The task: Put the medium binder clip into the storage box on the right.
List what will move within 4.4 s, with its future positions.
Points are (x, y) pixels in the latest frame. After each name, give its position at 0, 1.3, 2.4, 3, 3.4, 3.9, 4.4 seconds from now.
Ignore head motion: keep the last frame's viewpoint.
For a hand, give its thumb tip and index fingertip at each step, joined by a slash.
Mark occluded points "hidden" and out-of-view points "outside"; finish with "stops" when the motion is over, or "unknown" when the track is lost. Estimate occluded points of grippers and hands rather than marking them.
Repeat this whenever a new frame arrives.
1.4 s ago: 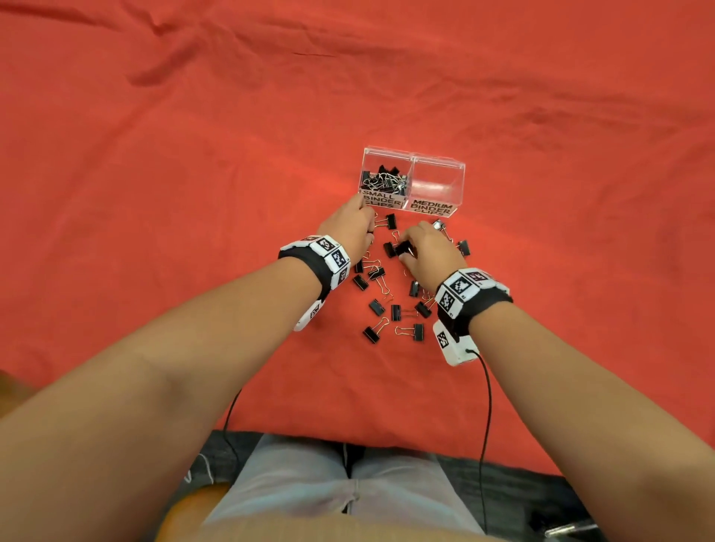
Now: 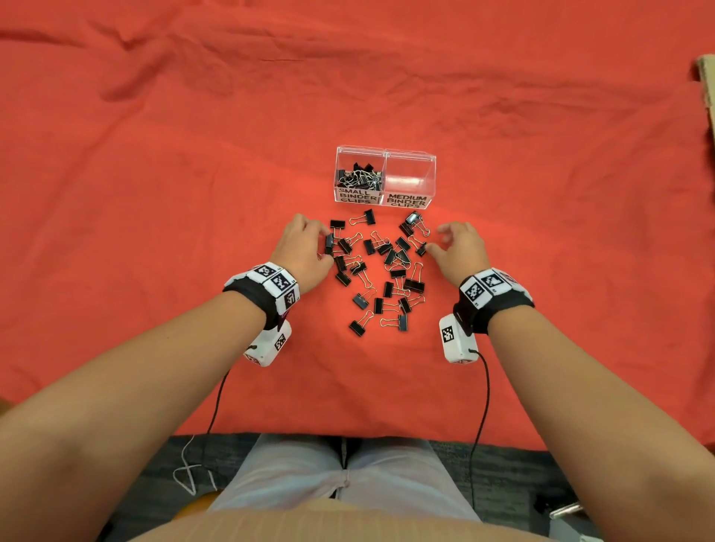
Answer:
black binder clip: (414, 286) (414, 286) (414, 286) (414, 286) (414, 286) (407, 287) (438, 239)
black binder clip: (330, 241) (334, 250) (395, 168) hidden hidden hidden hidden
black binder clip: (422, 249) (399, 248) (407, 184) (407, 184) (407, 184) (407, 184) hidden
black binder clip: (413, 219) (413, 219) (415, 222) (433, 246) hidden hidden hidden
left hand: (326, 254)/(327, 235) (331, 259)/(330, 244) (400, 179)/(395, 161) (398, 238)/(406, 220) (392, 255)/(400, 242) (385, 227)/(394, 217) (394, 166)/(405, 158)
right hand: (429, 244)/(438, 232) (388, 254)/(395, 249) (421, 236)/(416, 213) (424, 248)/(421, 240) (428, 257)/(425, 262) (405, 284)/(416, 290) (444, 234)/(440, 232)

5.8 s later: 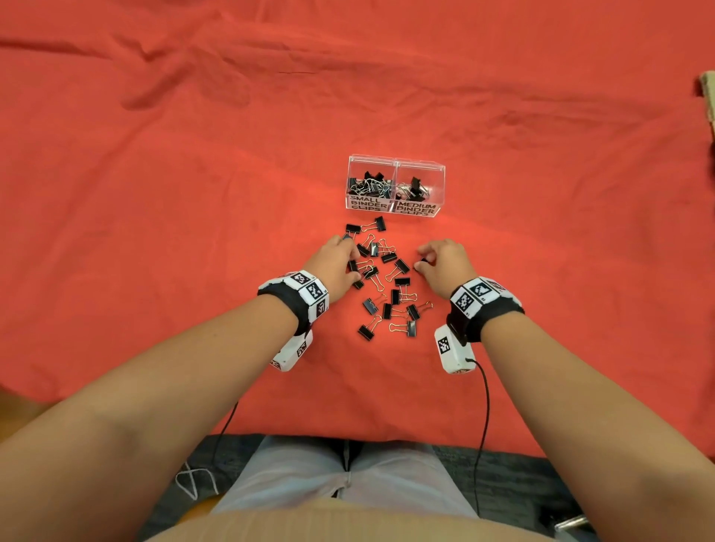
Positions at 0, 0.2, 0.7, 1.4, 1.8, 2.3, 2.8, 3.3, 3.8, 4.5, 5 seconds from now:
black binder clip: (402, 282) (402, 282) (402, 282) (402, 282) (402, 282) (402, 282) (402, 282) (416, 290) (427, 286) (452, 199) hidden
black binder clip: (371, 272) (371, 272) (371, 272) (371, 272) (371, 272) (371, 273) (370, 274) (370, 275) (368, 249) (371, 252) (373, 254)
black binder clip: (353, 266) (349, 263) (345, 241) (347, 237) (348, 234) (417, 179) hidden hidden hidden hidden hidden
black binder clip: (401, 266) (401, 266) (404, 265) (433, 176) hidden hidden hidden hidden hidden hidden hidden
black binder clip: (389, 257) (389, 257) (389, 257) (389, 257) (389, 257) (413, 265) (436, 269) hidden hidden hidden hidden
left hand: (360, 274)/(357, 258) (354, 269)/(354, 256) (342, 248)/(347, 229) (342, 257)/(346, 241) (354, 238)/(351, 231) (418, 179)/(415, 173) (376, 254)/(389, 251) (368, 275)/(371, 266) (359, 246)/(366, 233) (372, 252)/(364, 242) (364, 254)/(362, 247)
right hand: (417, 261)/(418, 255) (423, 258)/(419, 260) (394, 269)/(402, 256) (432, 182)/(428, 179) (405, 200)/(393, 202) (407, 268)/(407, 263) (419, 270)/(419, 277) (406, 294)/(410, 291) (424, 291)/(415, 278) (441, 202)/(441, 202) (392, 244)/(384, 235)

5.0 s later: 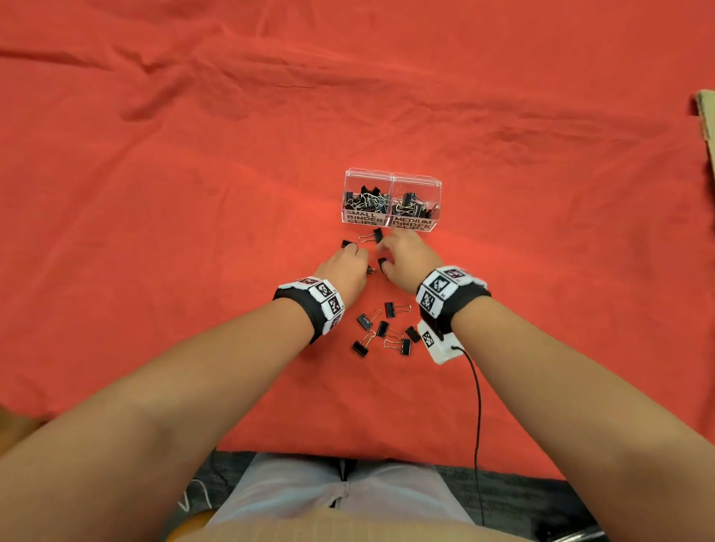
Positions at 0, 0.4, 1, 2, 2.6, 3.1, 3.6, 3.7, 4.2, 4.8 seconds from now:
black binder clip: (364, 322) (364, 322) (364, 322) (364, 322) (368, 322) (371, 315) (366, 301) (362, 292) (392, 203) hidden
black binder clip: (406, 348) (406, 348) (406, 348) (406, 348) (402, 348) (414, 340) (438, 257) (440, 222) hidden hidden
black binder clip: (412, 334) (412, 334) (412, 334) (412, 334) (411, 339) (414, 336) (438, 257) (440, 222) hidden hidden
black binder clip: (369, 269) (372, 255) (416, 205) hidden hidden hidden hidden hidden hidden hidden
black binder clip: (383, 264) (391, 291) (408, 309) hidden hidden hidden hidden hidden hidden hidden
left hand: (359, 269)/(358, 262) (375, 256)/(378, 252) (413, 205)/(419, 189) (350, 303)/(354, 289) (369, 323)/(366, 310) (373, 318)/(372, 298) (366, 306)/(364, 301) (366, 296)/(364, 291) (401, 207)/(396, 206) (400, 208)/(412, 200)
right hand: (388, 260)/(380, 251) (390, 302)/(388, 286) (401, 317)/(400, 307) (412, 290)/(402, 280) (404, 347)/(405, 328) (405, 345)/(405, 329) (422, 263)/(423, 263) (423, 225)/(425, 225) (429, 201)/(423, 199) (391, 334)/(389, 321)

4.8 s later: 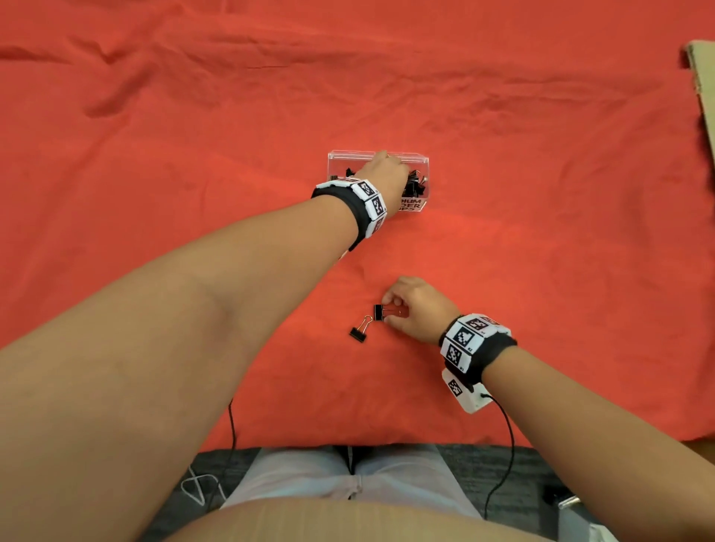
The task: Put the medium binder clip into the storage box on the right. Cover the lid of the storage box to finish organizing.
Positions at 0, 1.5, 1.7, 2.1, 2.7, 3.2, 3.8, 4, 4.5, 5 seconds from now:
black binder clip: hidden (373, 227) (384, 239) (393, 242) (452, 187) (416, 166) hidden hidden hidden hidden
black binder clip: hidden (337, 230) (341, 229) (343, 230) (406, 162) hidden hidden hidden hidden hidden
clear plastic box lid: (355, 161) (355, 161) (355, 161) (355, 161) (355, 161) (355, 161) (355, 161) (355, 161) (355, 161) (354, 139)
left hand: (387, 188)/(399, 179) (334, 233)/(324, 216) (340, 230)/(330, 219) (341, 235)/(333, 223) (409, 166)/(405, 157) (393, 168)/(385, 158) (392, 185)/(400, 174) (386, 187)/(397, 177) (328, 152)/(321, 145) (329, 141)/(338, 147)
right hand: (387, 318)/(384, 305) (385, 240)/(369, 217) (391, 244)/(381, 233) (389, 248)/(392, 238) (440, 189)/(444, 183) (407, 170)/(413, 165) (406, 194)/(407, 186) (409, 183)/(411, 176) (402, 181)/(406, 171) (426, 144)/(425, 180)

